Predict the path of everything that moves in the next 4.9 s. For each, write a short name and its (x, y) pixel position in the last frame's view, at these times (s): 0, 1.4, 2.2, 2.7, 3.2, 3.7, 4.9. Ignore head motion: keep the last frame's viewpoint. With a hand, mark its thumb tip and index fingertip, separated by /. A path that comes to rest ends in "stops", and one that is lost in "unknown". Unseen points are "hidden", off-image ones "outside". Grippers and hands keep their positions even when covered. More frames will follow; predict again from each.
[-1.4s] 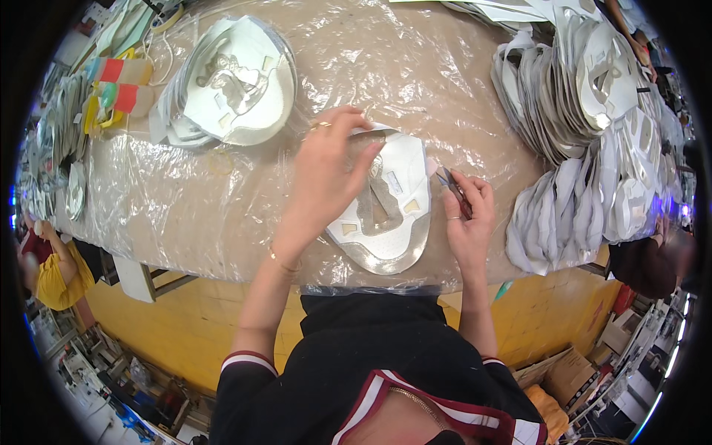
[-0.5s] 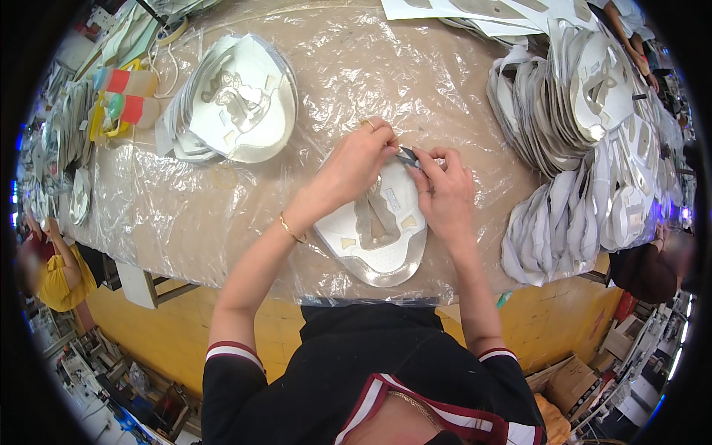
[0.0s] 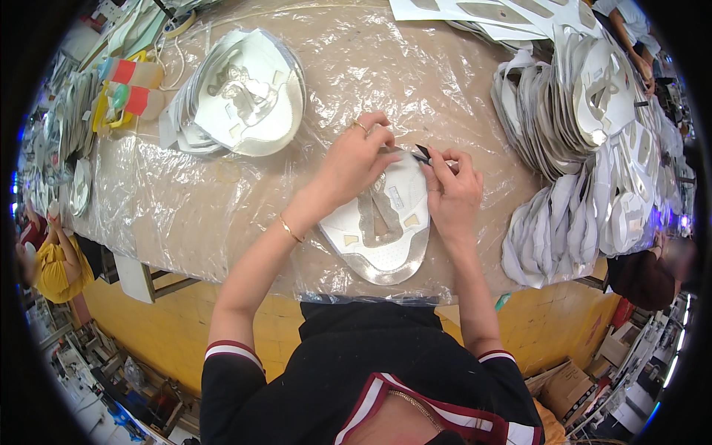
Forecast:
white and gold shoe upper: (377, 220) (382, 212) (393, 219) (397, 218) (400, 218) (403, 217) (359, 269)
thread snips with red handles: (429, 158) (405, 194) (399, 183) (408, 181) (416, 179) (427, 175) (418, 208)
left hand: (393, 153)/(387, 145) (347, 188)/(346, 163) (363, 190)/(378, 178) (370, 182)/(386, 174) (375, 181)/(395, 175) (391, 185)/(404, 170) (386, 229)/(391, 221)
right hand: (426, 168)/(428, 150) (393, 186)/(400, 147) (401, 199)/(394, 174) (408, 195)/(405, 171) (417, 191)/(413, 170) (424, 185)/(425, 160) (423, 223)/(414, 195)

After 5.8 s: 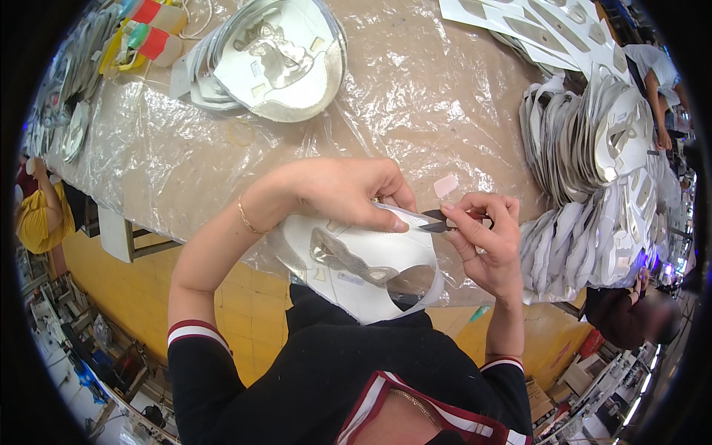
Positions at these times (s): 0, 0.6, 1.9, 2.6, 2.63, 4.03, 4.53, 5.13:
white and gold shoe upper: (358, 263) (408, 224) (432, 133) (488, 165) (495, 163) (482, 129) (481, 145) (474, 136)
thread snips with red handles: (445, 221) (472, 244) (474, 197) (527, 215) (534, 217) hidden hidden hidden
left hand: (404, 232)/(409, 230) (403, 218)/(400, 208) (414, 173)/(431, 171) (463, 191)/(474, 195) (462, 183)/(469, 187) (317, 128)/(338, 81) unknown
right hand: (445, 234)/(440, 212) (428, 245)/(444, 208) (455, 209)/(485, 184) (501, 215)/(542, 187) (502, 213)/(547, 184) (519, 171)/(515, 146) (518, 180)/(512, 160) (530, 175)/(512, 153)

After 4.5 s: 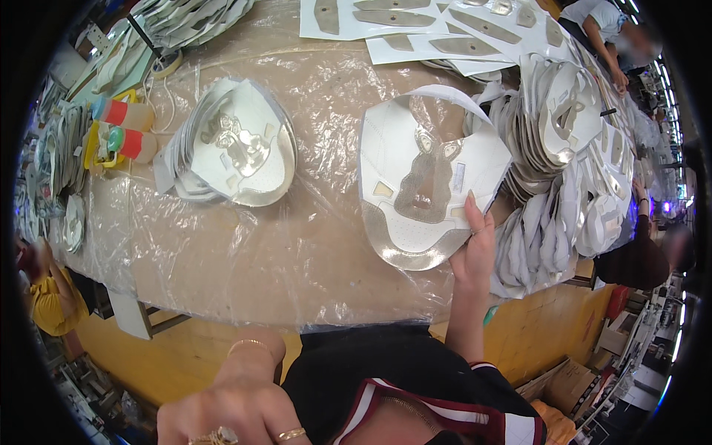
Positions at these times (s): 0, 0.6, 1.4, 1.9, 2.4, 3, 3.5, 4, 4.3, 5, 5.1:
white and gold shoe upper: (429, 178) (421, 172) (400, 162) (411, 171) (407, 169) (389, 193) stops
thread snips with red handles: hidden hidden (392, 222) (396, 223) (394, 220) (388, 210) (388, 211) (369, 212) (364, 209) (368, 208) (383, 199)
right hand: (469, 199)/(461, 181) (479, 191)/(460, 175) (394, 237)/(395, 199) (395, 236)/(394, 203) (388, 233)/(393, 202) (381, 217)/(384, 192) (380, 216)/(382, 194) (367, 221)/(368, 201) (365, 217)/(362, 201) (371, 214)/(369, 198) (379, 208)/(381, 191)

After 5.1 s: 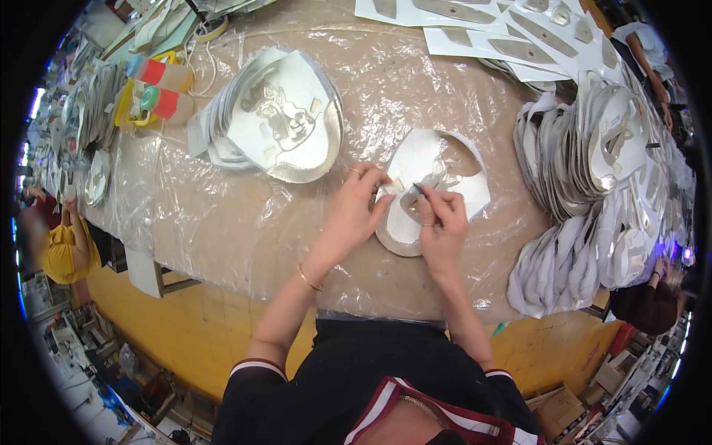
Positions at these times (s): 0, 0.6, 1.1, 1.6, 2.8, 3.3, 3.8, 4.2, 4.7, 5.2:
white and gold shoe upper: (427, 189) (429, 188) (435, 193) (442, 218) (447, 239) (463, 175) (439, 156) (440, 154) (441, 163) (441, 168)
thread snips with red handles: (424, 194) (410, 199) (416, 207) (438, 235) (454, 248) (458, 255) (457, 239) (452, 246) (441, 249) (441, 235)
left hand: (389, 194)/(383, 182) (371, 179)/(370, 175) (392, 188)/(387, 177) (407, 212)/(401, 200) (418, 228)/(407, 225) (411, 229)/(398, 221) (405, 235)/(392, 231) (400, 229)/(386, 224) (400, 228)/(387, 224) (393, 216)/(380, 209)
right hand: (419, 202)/(423, 185) (411, 209)/(413, 189) (414, 218)/(415, 198) (438, 240)/(427, 223) (437, 259)/(444, 237) (420, 245)/(434, 228) (422, 230)/(427, 231) (418, 231)/(430, 225) (416, 231)/(425, 232) (418, 247)/(439, 207)

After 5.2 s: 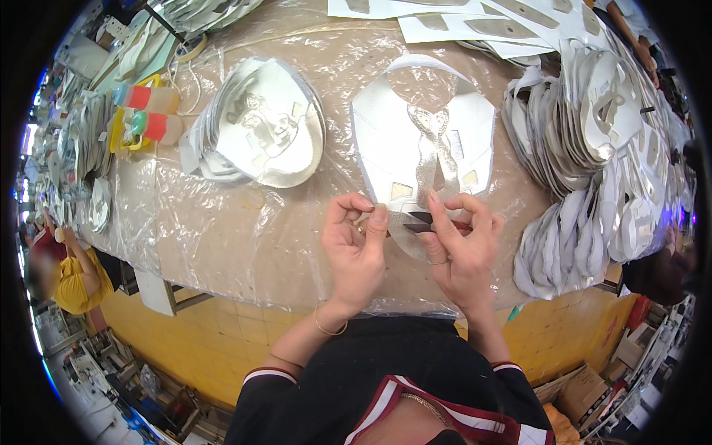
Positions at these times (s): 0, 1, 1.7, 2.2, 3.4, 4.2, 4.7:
white and gold shoe upper: (425, 156) (411, 191) (440, 247) (430, 251) (425, 262) (429, 269) (428, 269)
thread snips with red handles: (434, 224) (484, 204) (512, 204) (490, 242) (485, 260) (483, 263) (478, 263)
left hand: (382, 210)/(369, 205) (381, 190)/(377, 164) (445, 225)/(434, 191) (428, 224)/(416, 195) (432, 234)/(424, 207) (449, 245)/(439, 211) (444, 243)/(438, 213)
right hand: (412, 238)/(428, 195) (462, 198)/(482, 176) (481, 204)/(476, 178) (486, 251)/(498, 215) (472, 267)/(483, 246) (475, 272)/(480, 248) (473, 270)/(476, 250)

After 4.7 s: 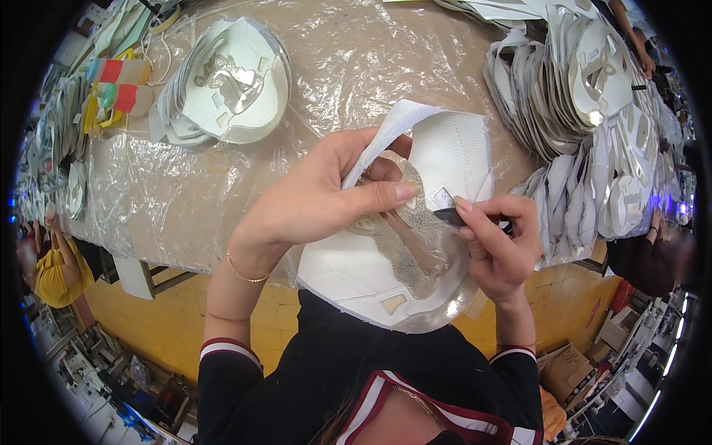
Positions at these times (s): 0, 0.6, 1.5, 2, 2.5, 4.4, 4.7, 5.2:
white and gold shoe upper: (403, 222) (400, 218) (386, 230) (380, 232) (380, 228) (396, 228) (414, 228) (423, 243)
thread snips with red handles: (461, 219) (450, 201) (473, 185) (455, 200) (452, 199) (471, 199) (463, 201) (460, 227)
left hand: (420, 190)/(414, 162) (418, 172)/(411, 168) (413, 185)/(406, 185) (422, 198)/(416, 194) (421, 189)/(418, 187) (413, 199)/(410, 193) (404, 206)/(408, 190) (406, 222)/(419, 215)
right hand: (455, 229)/(458, 203) (449, 215)/(466, 180) (461, 187)/(452, 156) (455, 213)/(449, 177) (450, 212)/(451, 181) (459, 210)/(450, 193) (464, 211)/(447, 188) (464, 236)/(448, 213)

